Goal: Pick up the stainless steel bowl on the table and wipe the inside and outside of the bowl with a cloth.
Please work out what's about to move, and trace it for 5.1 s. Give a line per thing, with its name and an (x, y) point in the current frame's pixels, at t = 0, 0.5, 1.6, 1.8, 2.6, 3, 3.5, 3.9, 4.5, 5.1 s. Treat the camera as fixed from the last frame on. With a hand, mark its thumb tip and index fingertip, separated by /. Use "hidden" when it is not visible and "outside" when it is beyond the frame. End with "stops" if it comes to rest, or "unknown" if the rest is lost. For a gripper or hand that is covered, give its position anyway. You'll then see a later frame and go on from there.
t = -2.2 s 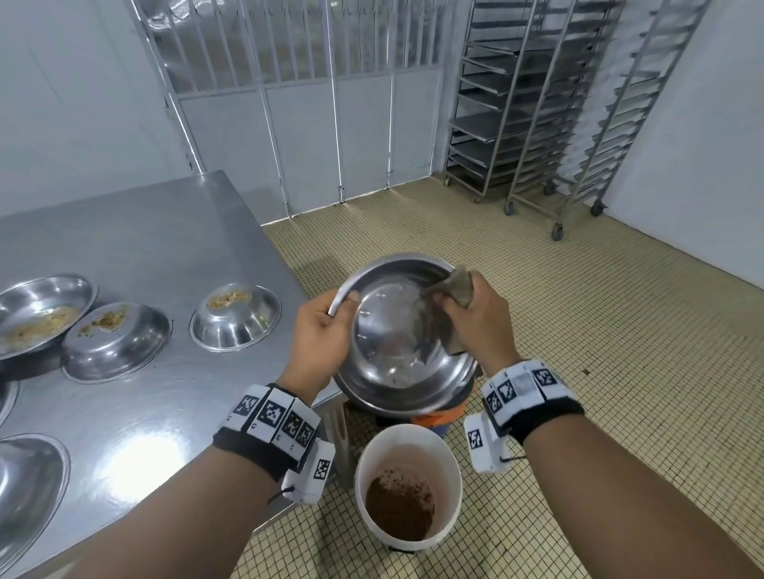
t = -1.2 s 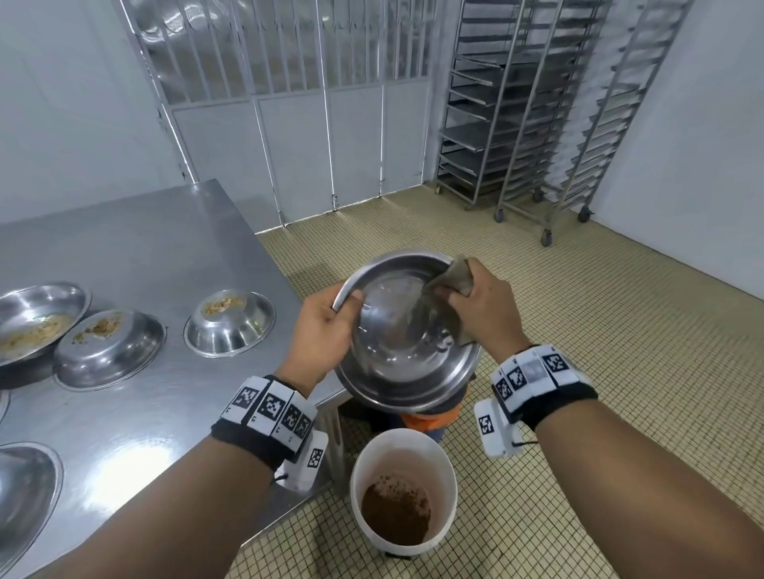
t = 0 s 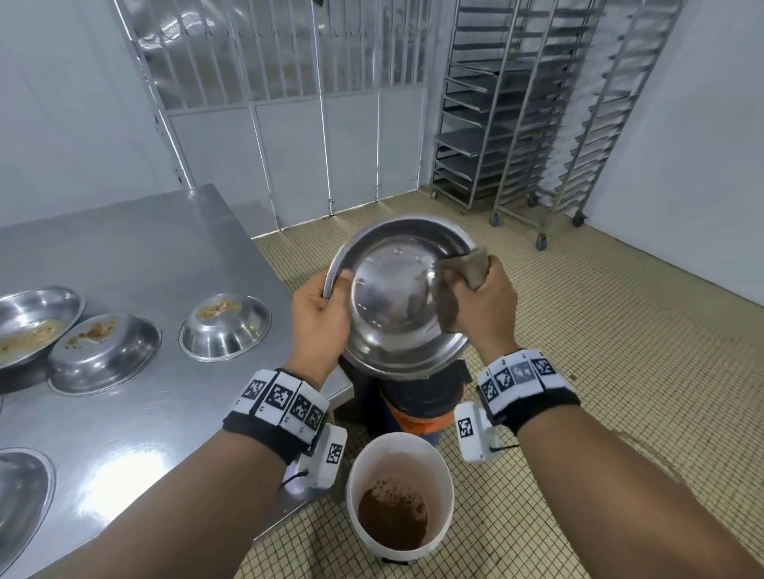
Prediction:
stainless steel bowl with barcode sticker: (401, 296) (405, 295) (409, 311) (395, 302) (405, 320) (392, 292) (388, 292) (396, 293) (394, 301) (398, 288)
gray-brown cloth: (460, 277) (462, 263) (452, 264) (451, 298) (451, 272) (445, 303) (441, 301) (454, 278) (451, 260) (455, 271)
left hand: (346, 271)/(358, 287) (357, 255)/(370, 247) (357, 270)/(362, 292) (345, 269)/(359, 282) (367, 270)/(378, 258) (341, 259)/(353, 268) (334, 265)/(348, 269) (341, 267)/(352, 281) (347, 264)/(364, 266) (342, 263)/(358, 269)
right hand: (450, 270)/(465, 265) (451, 262)/(462, 255) (442, 260)/(457, 255) (443, 291)/(459, 289) (448, 275)/(450, 273) (435, 297)/(449, 295) (432, 302)/(453, 291) (443, 273)/(457, 272) (439, 262)/(448, 255) (437, 268)/(461, 258)

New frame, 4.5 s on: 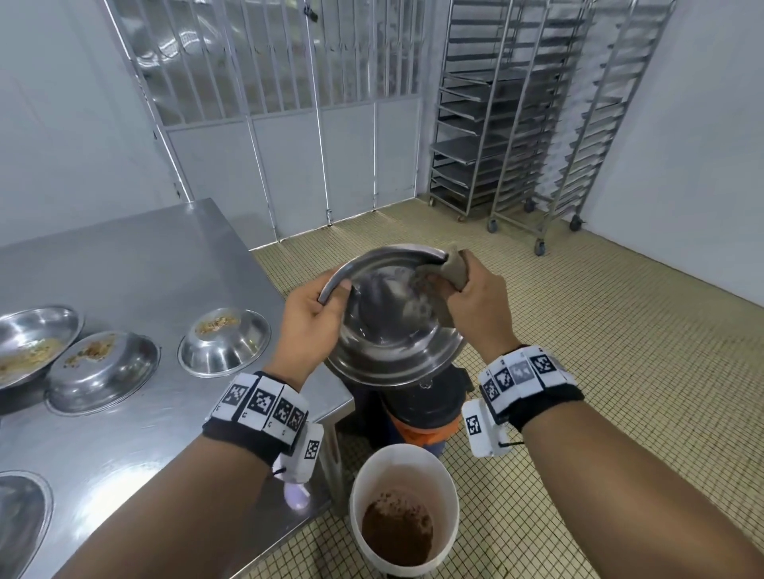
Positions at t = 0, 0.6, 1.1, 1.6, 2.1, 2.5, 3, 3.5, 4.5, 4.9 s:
stainless steel bowl with barcode sticker: (393, 315) (397, 301) (396, 306) (388, 303) (387, 293) (391, 314) (395, 324) (366, 303) (366, 343) (347, 318)
gray-brown cloth: (449, 272) (453, 283) (454, 272) (457, 266) (446, 296) (446, 290) (449, 284) (430, 316) (360, 371) (390, 403)
left hand: (345, 279)/(362, 281) (340, 278)/(356, 284) (340, 290)/(350, 306) (342, 269)/(348, 244) (329, 273)/(344, 280) (334, 287)/(339, 314) (340, 290)/(343, 316) (309, 285)/(323, 293) (309, 317)/(322, 326) (297, 301)/(309, 310)
right hand: (437, 274)/(446, 268) (435, 280)/(459, 270) (439, 267)/(455, 261) (438, 269)/(446, 267) (423, 298)/(450, 284) (435, 288)/(456, 277) (431, 287)/(455, 269) (424, 311)/(442, 315) (376, 368)/(354, 359) (391, 398)/(390, 409)

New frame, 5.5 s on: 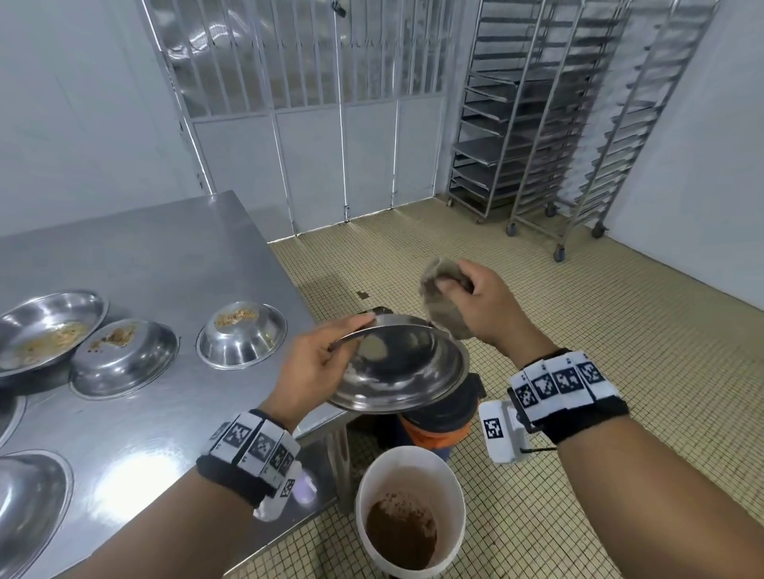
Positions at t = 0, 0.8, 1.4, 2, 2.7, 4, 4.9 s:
stainless steel bowl with barcode sticker: (395, 364) (379, 377) (379, 361) (390, 372) (387, 357) (386, 336) (405, 378)
gray-brown cloth: (441, 295) (407, 315) (392, 328) (410, 312) (434, 342) (451, 346) (418, 304)
left hand: (355, 337)/(372, 315) (368, 312)/(361, 293) (352, 309)/(363, 314) (368, 309)/(370, 305) (375, 314)/(364, 308) (358, 301)/(348, 292) (385, 337)/(384, 322)
right hand: (438, 281)/(435, 285) (412, 341)/(393, 320) (397, 356)/(398, 320) (410, 317)/(412, 296) (436, 338)/(435, 315) (457, 333)/(453, 337) (422, 287)/(412, 274)

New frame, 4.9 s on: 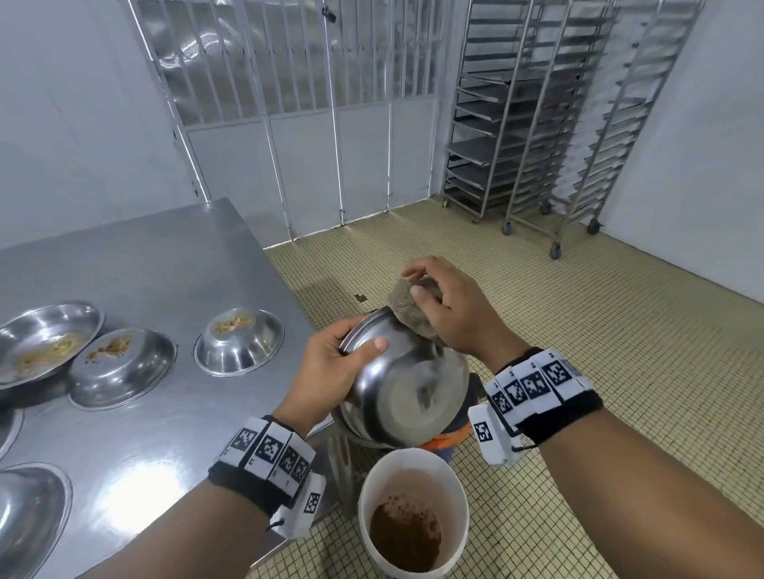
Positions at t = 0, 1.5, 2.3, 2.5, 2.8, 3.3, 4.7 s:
stainless steel bowl with barcode sticker: (401, 380) (395, 397) (390, 379) (388, 381) (395, 395) (388, 383) (400, 396)
gray-brown cloth: (412, 306) (440, 364) (449, 363) (444, 363) (434, 361) (454, 364) (441, 363)
left hand: (380, 339)/(379, 324) (371, 328)/(380, 330) (349, 310)/(360, 318) (349, 312)/(358, 320) (369, 324)/(378, 338) (342, 315)/(354, 327) (370, 322)/(371, 350)
right hand: (416, 288)/(405, 276) (419, 318)/(418, 338) (440, 312)/(436, 338) (435, 321)/(428, 327) (416, 322)/(411, 333) (439, 321)/(432, 336) (426, 320)/(426, 341)

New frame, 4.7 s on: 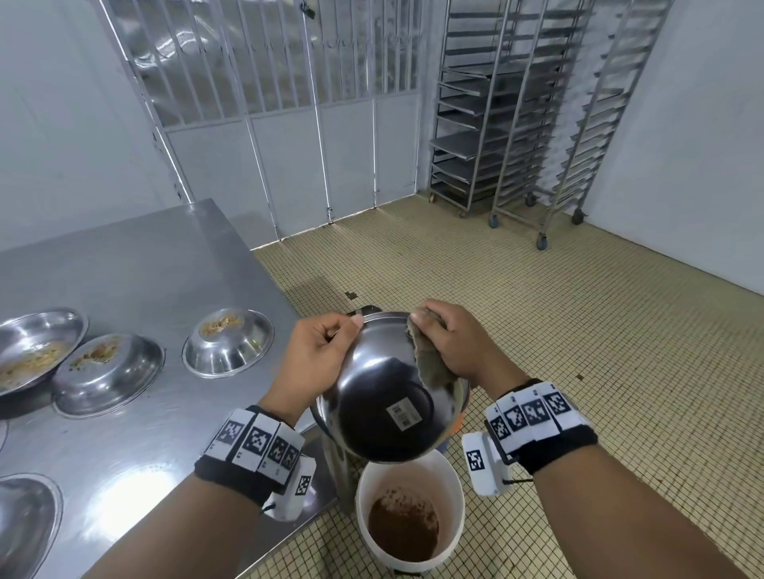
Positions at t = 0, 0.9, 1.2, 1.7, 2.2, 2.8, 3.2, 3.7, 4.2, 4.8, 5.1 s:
stainless steel bowl with barcode sticker: (389, 387) (397, 385) (390, 377) (395, 376) (389, 361) (393, 371) (396, 370) (385, 356) (381, 366) (392, 357) (400, 353)
gray-brown cloth: (429, 352) (427, 355) (437, 354) (432, 350) (446, 345) (439, 347) (431, 340) (438, 334) (431, 345) (426, 329) (442, 327)
left hand: (358, 315)/(359, 343) (373, 319)/(361, 347) (357, 309)/(352, 340) (365, 305)/(364, 331) (339, 298)/(334, 331) (369, 301)/(363, 330) (367, 302)/(363, 327) (344, 293)/(342, 322) (355, 296)/(351, 321) (368, 288)/(365, 311) (365, 284)/(365, 309)
right hand: (413, 311)/(413, 331) (412, 314)/(412, 330) (428, 312)/(420, 326) (421, 306)/(416, 320) (445, 302)/(438, 322) (429, 305)/(421, 320) (419, 299)/(413, 313) (426, 293)/(419, 308) (423, 304)/(415, 316) (418, 286)/(410, 298) (435, 284)/(428, 299)

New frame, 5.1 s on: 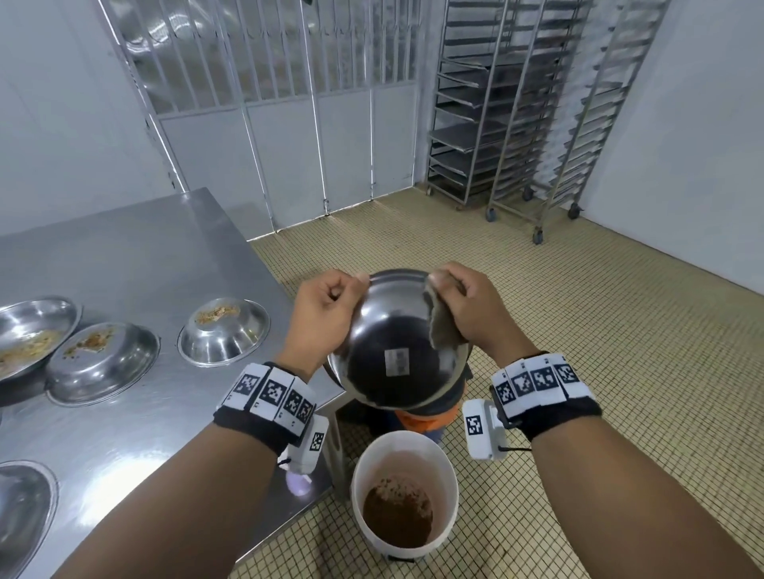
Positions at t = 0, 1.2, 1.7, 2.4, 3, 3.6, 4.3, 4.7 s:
stainless steel bowl with barcode sticker: (398, 340) (407, 335) (399, 341) (403, 327) (394, 327) (403, 333) (395, 323) (401, 317)
gray-brown cloth: (439, 315) (437, 307) (438, 316) (439, 299) (442, 307) (434, 302) (440, 301) (445, 296)
left hand: (363, 271)/(362, 297) (383, 269)/(381, 293) (387, 273)/(385, 291) (369, 260)/(370, 283) (362, 258)/(360, 282) (370, 267)/(370, 291) (367, 258)/(363, 283) (366, 259)/(365, 283)
right hand: (433, 272)/(426, 287) (423, 266)/(417, 277) (425, 276)/(420, 290) (426, 255)/(420, 268) (434, 263)/(426, 278) (418, 261)/(411, 270) (435, 260)/(430, 279) (434, 252)/(429, 269)

